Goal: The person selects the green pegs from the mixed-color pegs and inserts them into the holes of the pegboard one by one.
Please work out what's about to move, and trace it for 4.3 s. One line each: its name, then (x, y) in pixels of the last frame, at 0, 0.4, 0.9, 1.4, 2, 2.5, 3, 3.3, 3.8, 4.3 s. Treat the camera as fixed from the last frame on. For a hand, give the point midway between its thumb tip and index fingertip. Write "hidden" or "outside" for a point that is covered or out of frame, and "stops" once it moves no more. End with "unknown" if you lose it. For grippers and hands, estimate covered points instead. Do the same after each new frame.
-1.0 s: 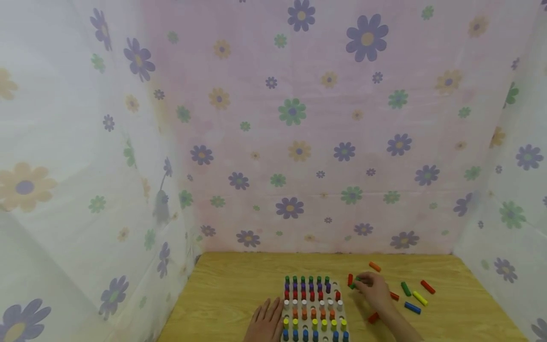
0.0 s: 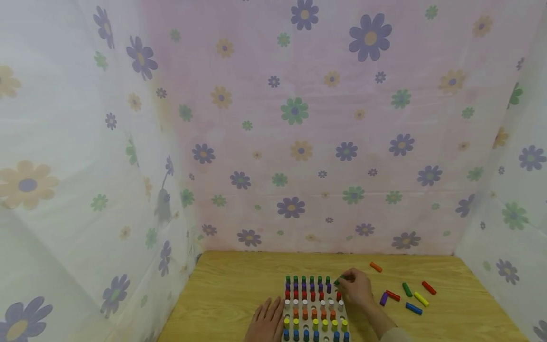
right hand: (336, 278) (333, 279) (330, 281) (330, 282) (357, 285) (390, 285) (404, 286) (402, 287) (401, 287) (397, 285)

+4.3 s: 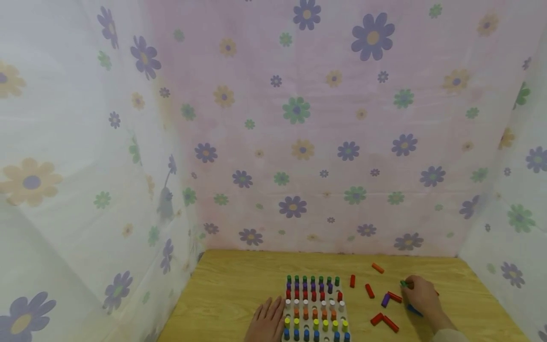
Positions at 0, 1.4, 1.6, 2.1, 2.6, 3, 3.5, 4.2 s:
green peg: (405, 285) (379, 287) (374, 289) (358, 287) (348, 286) (341, 286) (340, 286) hidden
right hand: (399, 286) (371, 286) (367, 287) (352, 287) (342, 287) (337, 286) (335, 286) unknown

